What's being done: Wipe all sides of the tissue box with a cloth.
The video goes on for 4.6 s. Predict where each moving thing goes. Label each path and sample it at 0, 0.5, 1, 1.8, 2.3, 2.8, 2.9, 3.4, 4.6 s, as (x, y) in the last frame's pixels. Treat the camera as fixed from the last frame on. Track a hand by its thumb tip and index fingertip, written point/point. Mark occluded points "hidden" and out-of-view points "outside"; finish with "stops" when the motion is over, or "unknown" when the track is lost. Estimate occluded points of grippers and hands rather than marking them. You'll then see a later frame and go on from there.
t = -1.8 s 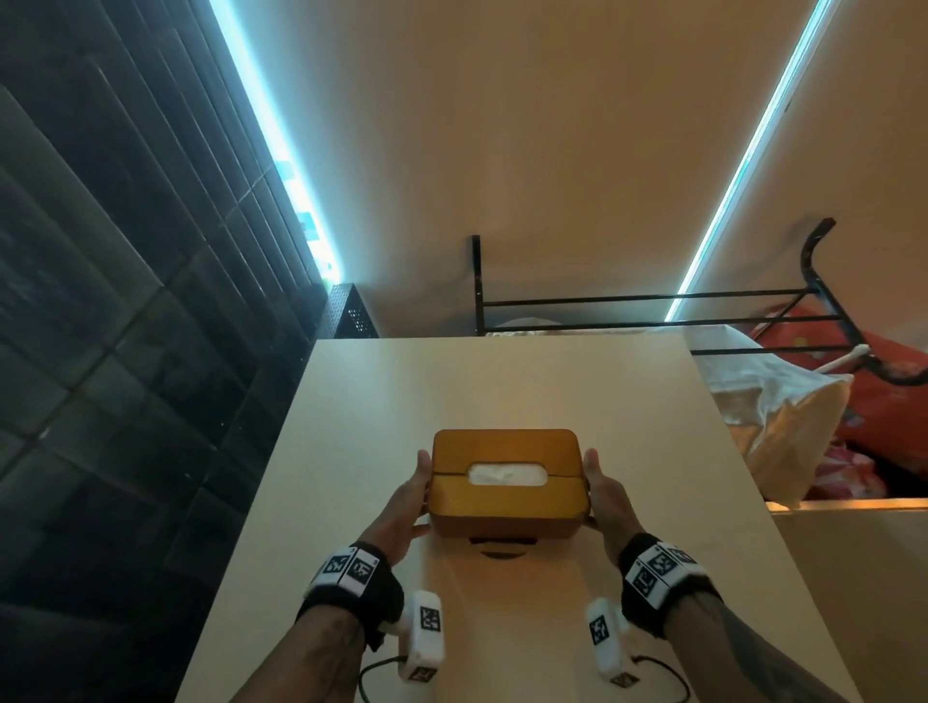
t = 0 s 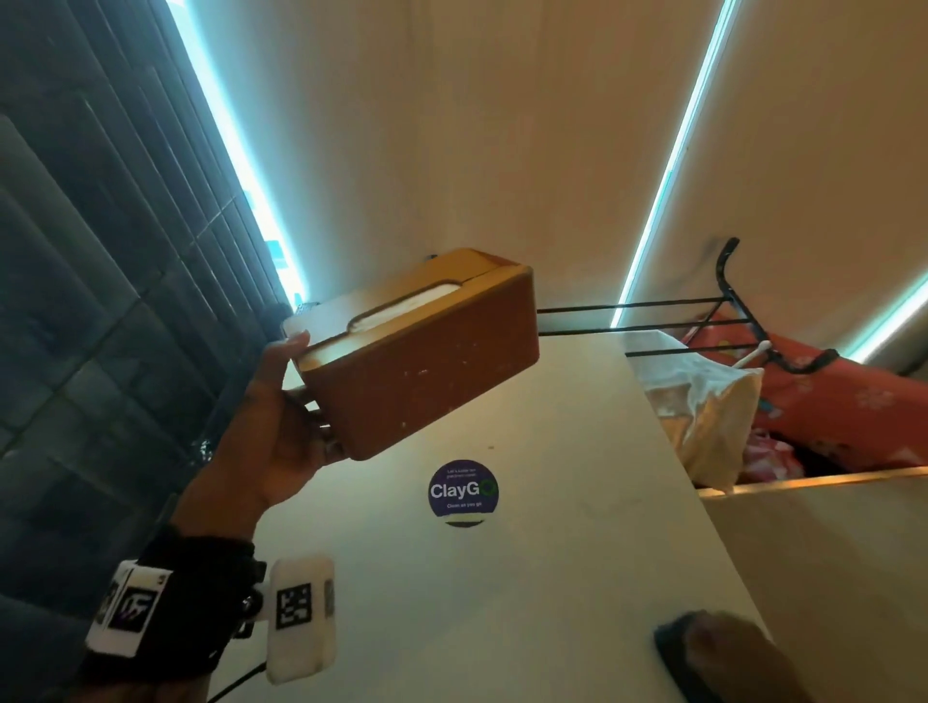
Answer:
orange-brown tissue box: (418, 348) (440, 356) (443, 349) (447, 326) (466, 304) (456, 301) (445, 305) (443, 319) (439, 313)
dark grey cloth: hidden hidden (665, 469) (502, 311) (470, 347) (466, 355) (533, 320) (563, 280) (554, 327)
left hand: (306, 342)/(356, 359) (330, 331)/(377, 360) (333, 330)/(377, 360) (340, 308)/(393, 334) (347, 300)/(403, 329) (333, 292)/(389, 323) (324, 294)/(381, 326) (333, 310)/(388, 333) (347, 310)/(388, 329)

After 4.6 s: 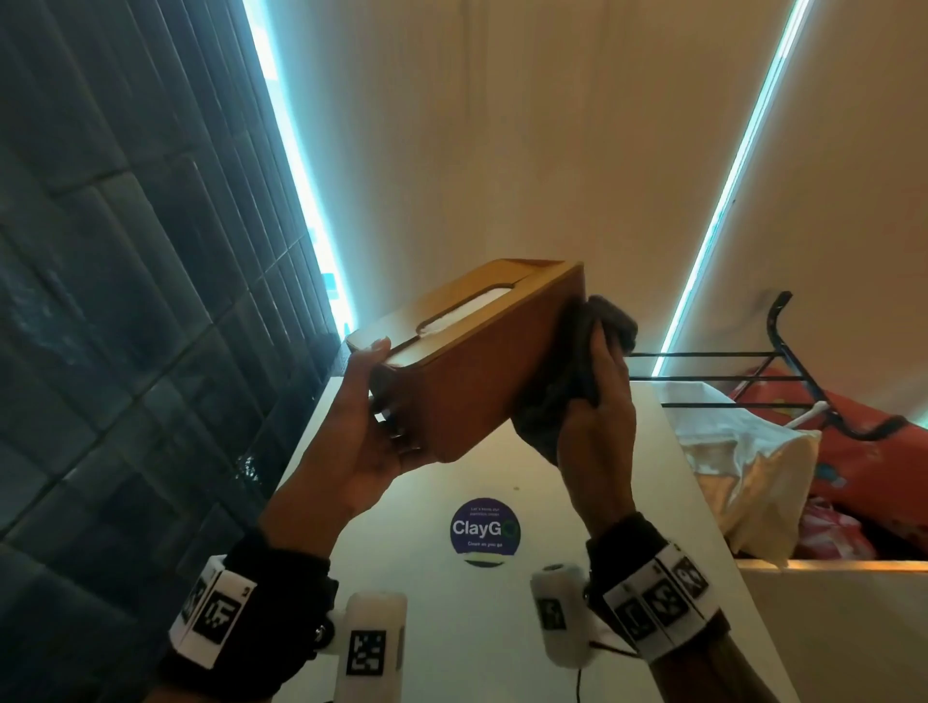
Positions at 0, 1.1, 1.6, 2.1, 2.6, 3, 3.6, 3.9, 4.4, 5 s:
orange-brown tissue box: (467, 355) (481, 385) (472, 384) (461, 347) (459, 350) (447, 340) (454, 335) (453, 355) (449, 353) (454, 334)
dark grey cloth: (574, 374) (565, 454) (571, 444) (570, 327) (575, 325) (554, 364) (488, 414) (565, 334) (525, 342) (492, 378)
left hand: (385, 348)/(420, 366) (376, 340)/(395, 371) (412, 360)/(432, 393) (406, 319)/(439, 356) (403, 320)/(443, 356) (387, 313)/(434, 348) (389, 310)/(433, 341) (409, 324)/(446, 360) (406, 326)/(449, 356) (402, 326)/(457, 348)
right hand: (579, 388)/(599, 319) (553, 334)/(509, 343) (562, 351)/(518, 360) (563, 393)/(574, 324) (562, 402)/(576, 333) (557, 433)/(554, 373) (486, 489)/(481, 430) (535, 398)/(539, 328) (504, 417)/(500, 350) (489, 455)/(461, 390)

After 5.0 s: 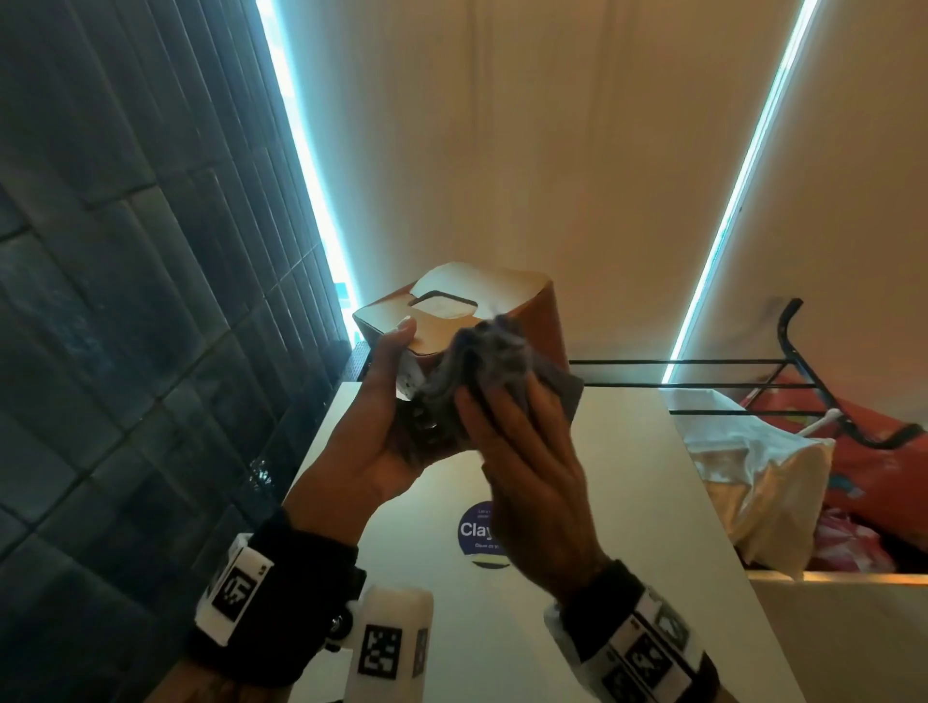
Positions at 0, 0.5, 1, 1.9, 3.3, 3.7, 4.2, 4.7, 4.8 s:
orange-brown tissue box: (461, 336) (459, 356) (459, 367) (495, 391) (469, 337) (484, 331) (488, 335) (476, 356) (476, 357)
dark grey cloth: (496, 377) (546, 427) (553, 436) (625, 443) (573, 332) (519, 381) (494, 389) (544, 341) (524, 347)
left hand: (412, 328)/(464, 350) (428, 348)/(450, 365) (465, 374)/(463, 375) (374, 355)/(432, 376) (377, 329)/(419, 355) (381, 320)/(435, 351) (386, 325)/(444, 356) (390, 339)/(440, 367) (391, 339)/(446, 366)
right hand: (494, 450)/(467, 388) (572, 370)/(563, 348) (543, 349)/(531, 334) (617, 329)/(557, 361) (569, 400)/(571, 335) (525, 450)/(519, 387) (513, 468)/(493, 398) (534, 419)/(527, 342) (515, 426)/(502, 345)

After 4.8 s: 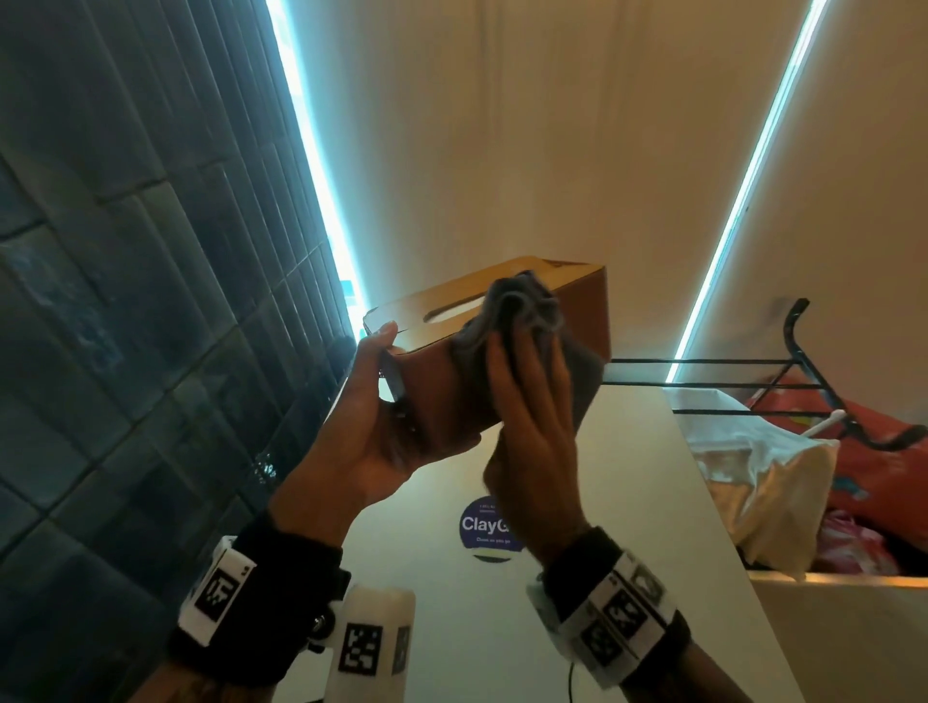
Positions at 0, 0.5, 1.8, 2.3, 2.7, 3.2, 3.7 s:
orange-brown tissue box: (478, 351) (478, 341) (492, 362) (489, 390) (467, 356) (452, 326) (437, 331)
dark grey cloth: (525, 341) (596, 315) (553, 417) (577, 437) (583, 386) (476, 383) (469, 389)
left hand: (395, 331)/(448, 359) (385, 328)/(433, 358) (397, 380)/(429, 387) (431, 357)/(458, 371) (410, 326)/(438, 345) (397, 307)/(449, 333) (388, 309)/(431, 324)
right hand: (516, 418)/(504, 338) (591, 405)/(600, 320) (564, 332)/(530, 333) (546, 325)/(504, 356) (592, 360)/(581, 335) (479, 464)/(452, 393) (502, 461)/(455, 400)

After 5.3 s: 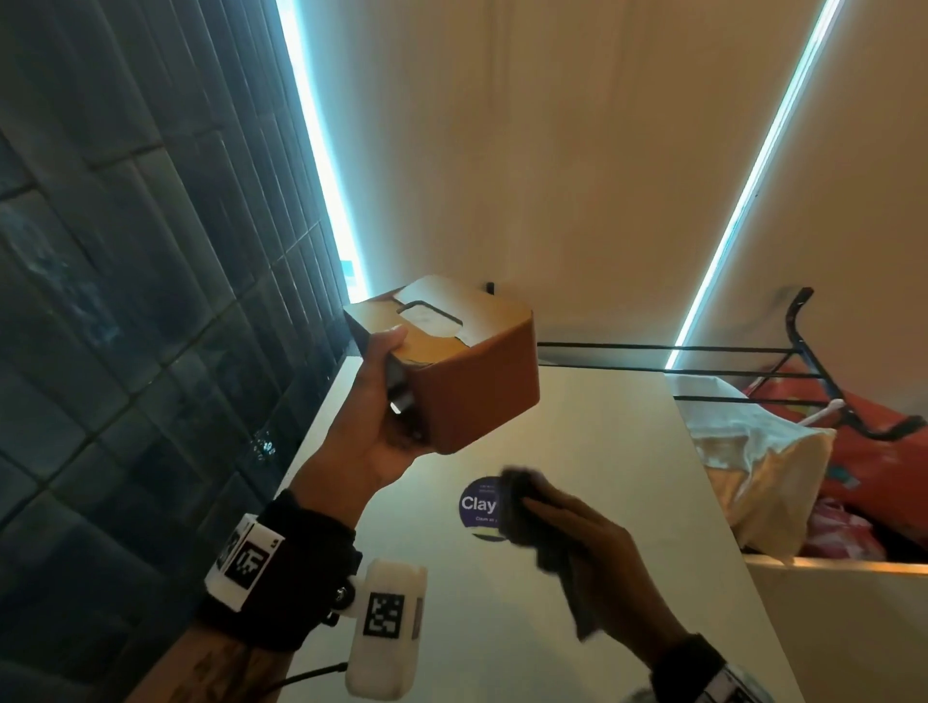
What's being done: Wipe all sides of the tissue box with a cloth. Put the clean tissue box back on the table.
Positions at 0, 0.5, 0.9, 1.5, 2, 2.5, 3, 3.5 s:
orange-brown tissue box: (452, 359) (457, 370) (461, 377) (466, 388) (479, 423) (480, 446) (486, 463) (491, 466)
dark grey cloth: (539, 529) hidden hidden hidden (691, 672) hidden hidden hidden

